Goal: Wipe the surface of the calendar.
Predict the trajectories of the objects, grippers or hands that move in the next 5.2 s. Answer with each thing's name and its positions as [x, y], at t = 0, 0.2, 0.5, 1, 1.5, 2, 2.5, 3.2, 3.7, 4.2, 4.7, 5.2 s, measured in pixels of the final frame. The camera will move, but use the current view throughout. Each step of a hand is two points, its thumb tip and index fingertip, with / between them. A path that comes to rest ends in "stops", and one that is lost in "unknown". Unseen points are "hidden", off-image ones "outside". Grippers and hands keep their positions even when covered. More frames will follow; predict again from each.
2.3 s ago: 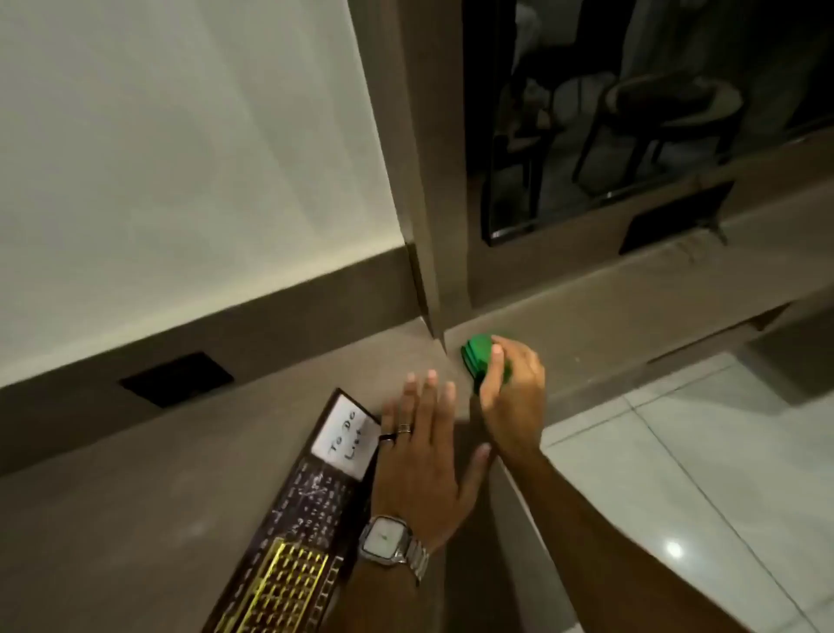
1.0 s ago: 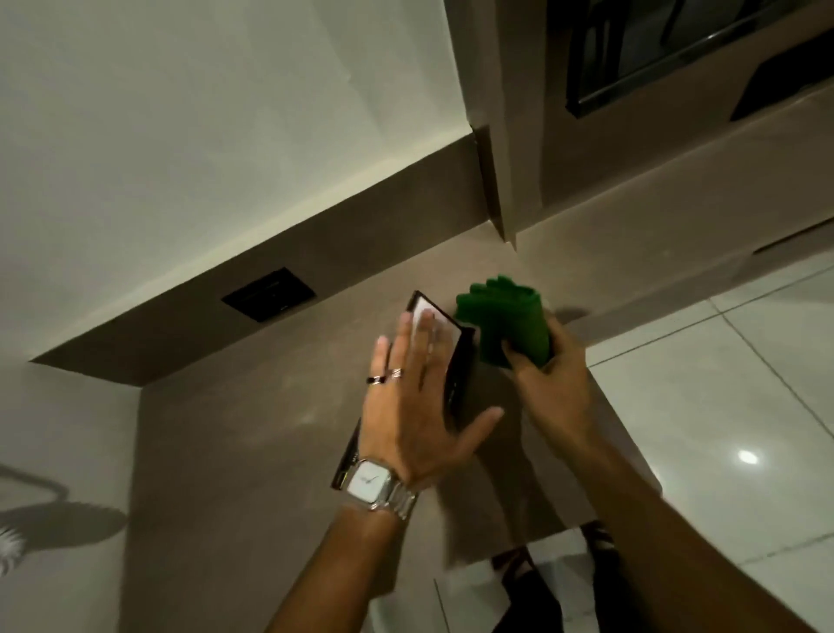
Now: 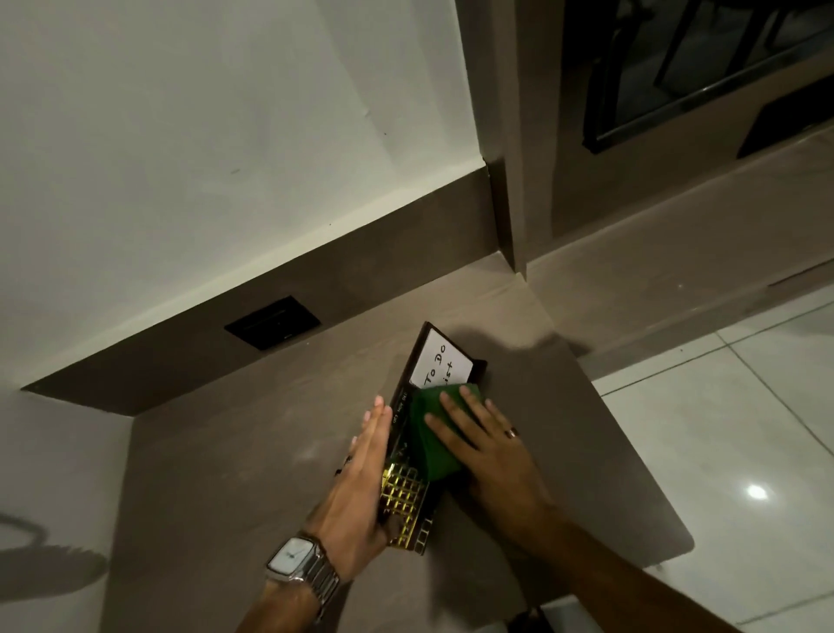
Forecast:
green cloth: [440, 428] [416, 454] [430, 473] [450, 437] [467, 384] [464, 397] [453, 439] [439, 531] [386, 483] [415, 441] [398, 456] [457, 334]
brown desk calendar with to-do list: [418, 437] [417, 438] [416, 439] [416, 441] [415, 440] [409, 437] [404, 442] [403, 444] [399, 437] [402, 438] [399, 434] [408, 438]
left hand: [396, 515]/[383, 402] [405, 518]/[384, 403] [405, 518]/[383, 403] [404, 521]/[384, 404] [411, 522]/[382, 402] [407, 511]/[375, 405] [407, 510]/[377, 403] [410, 506]/[377, 406] [419, 521]/[373, 431] [397, 530]/[385, 444] [421, 508]/[388, 427] [395, 515]/[364, 421]
right hand: [452, 493]/[428, 414] [436, 496]/[396, 435] [448, 518]/[406, 461] [463, 477]/[429, 428] [482, 410]/[466, 367] [477, 432]/[465, 385] [471, 494]/[453, 438] [469, 597]/[432, 510] [407, 541]/[369, 468] [452, 486]/[405, 436] [431, 483]/[384, 452] [491, 356]/[454, 308]

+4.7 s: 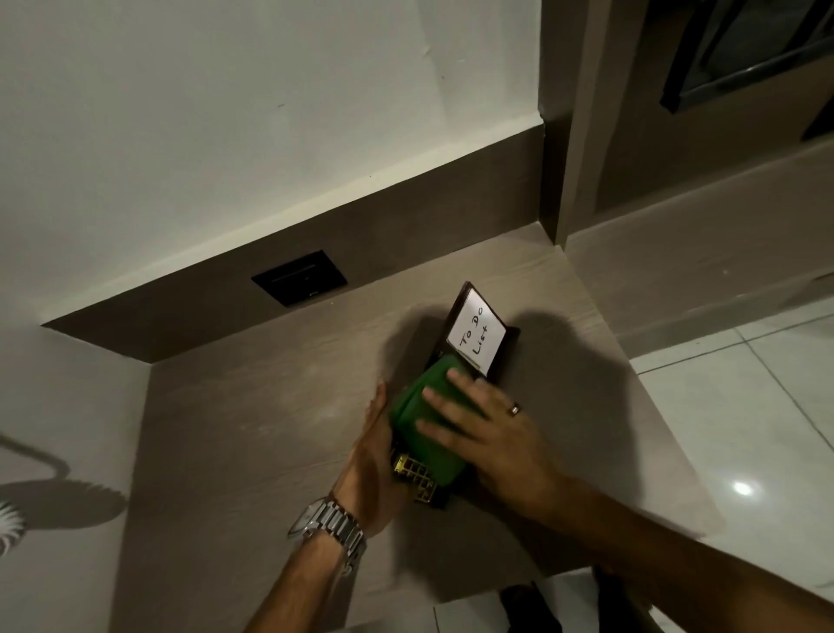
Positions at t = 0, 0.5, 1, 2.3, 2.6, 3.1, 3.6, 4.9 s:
green cloth: [430, 418] [498, 300] [492, 339] [474, 427] [499, 358] [488, 355] [476, 433] [448, 436]
left hand: [452, 470]/[421, 389] [423, 475]/[397, 381] [434, 462]/[408, 377] [418, 481]/[409, 378] [421, 482]/[407, 378] [429, 488]/[403, 375] [426, 485]/[402, 373] [434, 481]/[413, 375]
right hand: [461, 447]/[418, 412] [529, 326]/[497, 272] [512, 381]/[502, 315] [495, 482]/[477, 414] [510, 396]/[510, 336] [507, 383]/[506, 326] [502, 476]/[479, 411] [466, 466]/[438, 417]

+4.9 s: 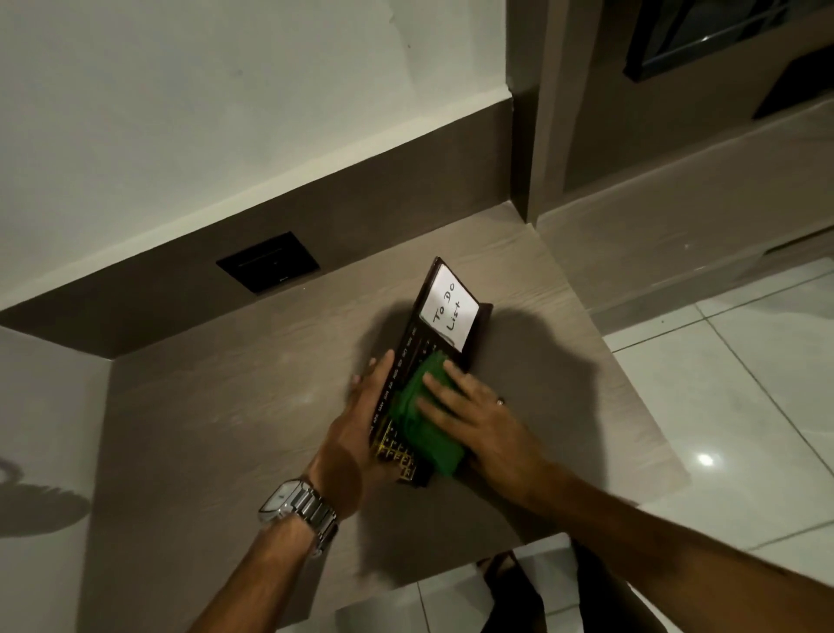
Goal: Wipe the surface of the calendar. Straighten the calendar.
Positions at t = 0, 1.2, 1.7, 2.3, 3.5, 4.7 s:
green cloth: [426, 411] [453, 349] [451, 454] [598, 267] [586, 266] [586, 266]
brown desk calendar with to-do list: [424, 372] [421, 376] [428, 375] [419, 384] [425, 359] [368, 321]
left hand: [413, 457]/[388, 351] [412, 465]/[399, 359] [420, 479]/[377, 344] [593, 392]/[562, 341] [462, 388]/[438, 303] [314, 367]/[293, 349]
right hand: [445, 442]/[416, 393] [471, 386]/[457, 326] [483, 466]/[457, 415] [618, 294]/[617, 246] [466, 296]/[460, 253] [443, 284]/[436, 280]

